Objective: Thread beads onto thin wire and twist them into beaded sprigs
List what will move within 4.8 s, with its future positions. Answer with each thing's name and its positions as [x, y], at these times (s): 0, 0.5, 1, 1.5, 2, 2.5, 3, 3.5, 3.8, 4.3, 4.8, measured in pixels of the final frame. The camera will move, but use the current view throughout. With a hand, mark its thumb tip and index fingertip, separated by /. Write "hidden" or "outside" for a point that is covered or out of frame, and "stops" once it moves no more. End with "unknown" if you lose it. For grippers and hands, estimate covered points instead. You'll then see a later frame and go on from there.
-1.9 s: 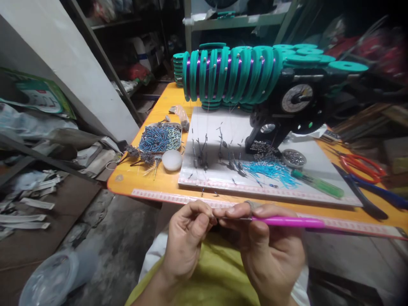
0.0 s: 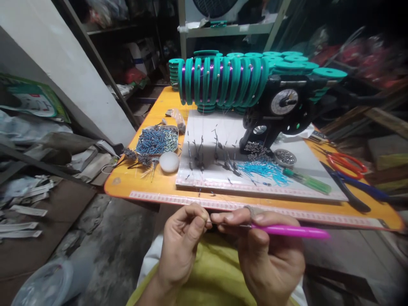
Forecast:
pink-handled needle tool: [282, 230] [279, 228] [279, 231] [269, 243] [280, 226] [137, 206] [149, 191] [148, 185] stops
thin wire with small beads: [209, 222] [209, 221] [208, 219] [205, 217] [204, 217] hidden hidden hidden [197, 214] [216, 206] [219, 210]
left hand: [203, 216]/[204, 221] [204, 217]/[205, 221] [203, 217]/[206, 222] [199, 216]/[201, 221] [198, 214]/[200, 215] [209, 226]/[215, 226] [213, 231]/[215, 220] [181, 213]/[199, 226] [195, 213]/[210, 225] [206, 207]/[211, 205] [210, 213]/[219, 214]
right hand: [255, 228]/[259, 221] [252, 226]/[257, 219] [250, 229]/[255, 222] [236, 239]/[247, 228] [255, 230]/[257, 219] [150, 197]/[148, 197] [163, 184]/[161, 187] [190, 229]/[184, 208] [206, 223]/[197, 217] [227, 209]/[223, 208] [225, 212]/[223, 210]

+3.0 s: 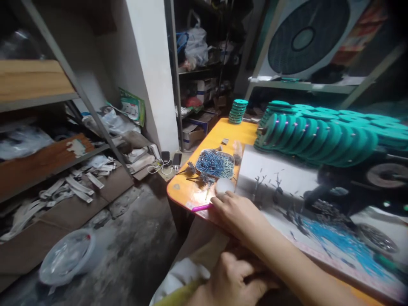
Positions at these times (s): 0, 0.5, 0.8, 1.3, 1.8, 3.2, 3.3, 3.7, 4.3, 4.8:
thin wire with small beads: hidden hidden [267, 257] [285, 258] [291, 265] [300, 272] [300, 274] [290, 278] [288, 276] [296, 283]
left hand: [282, 286]/[286, 275] [252, 247]/[267, 271] [265, 255]/[279, 278] [268, 253]/[278, 254] [275, 262]/[291, 270] [280, 274]/[296, 276] [284, 277]/[297, 281] [276, 271]/[289, 275] [273, 272]/[284, 275] [275, 284]/[285, 284]
right hand: [221, 207]/[218, 208] [260, 269]/[258, 244] [278, 272]/[273, 261] [300, 268]/[298, 265] [299, 271]/[300, 268] [314, 283]/[319, 284] [314, 282]/[319, 286] outside outside/[403, 239] [318, 299]/[333, 293]

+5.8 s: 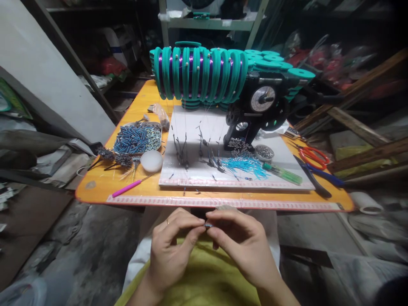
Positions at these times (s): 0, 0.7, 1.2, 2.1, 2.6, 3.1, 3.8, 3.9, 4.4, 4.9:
thin wire with small beads: [207, 226] [202, 216] [199, 190] [201, 186] [208, 186] [213, 185] [206, 185] [206, 184] [208, 190] [192, 205]
left hand: [199, 230]/[204, 227] [192, 219]/[195, 220] [192, 187]/[197, 186] [196, 184]/[199, 184] [198, 186]/[202, 185] [202, 185]/[207, 184] [193, 184]/[199, 183] [193, 185]/[198, 183] [194, 191]/[203, 189] [184, 208]/[190, 206]
right hand: [208, 231]/[207, 220] [217, 211]/[215, 215] [238, 184]/[236, 185] [209, 200]/[204, 185] [234, 198]/[232, 184] [241, 198]/[239, 183] [240, 199]/[239, 184] [240, 198]/[238, 184] [228, 203]/[224, 194] [200, 206]/[196, 206]

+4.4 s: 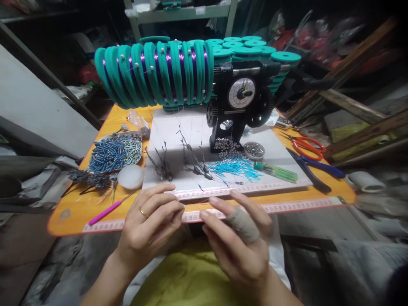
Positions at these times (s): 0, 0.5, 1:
thin wire with small beads: [190, 209] [171, 230] [163, 232]
left hand: [177, 210]/[183, 209] [165, 233]/[169, 233] [165, 234]/[159, 224]
right hand: [213, 222]/[205, 214] [180, 232]/[174, 233] [173, 235]/[166, 233]

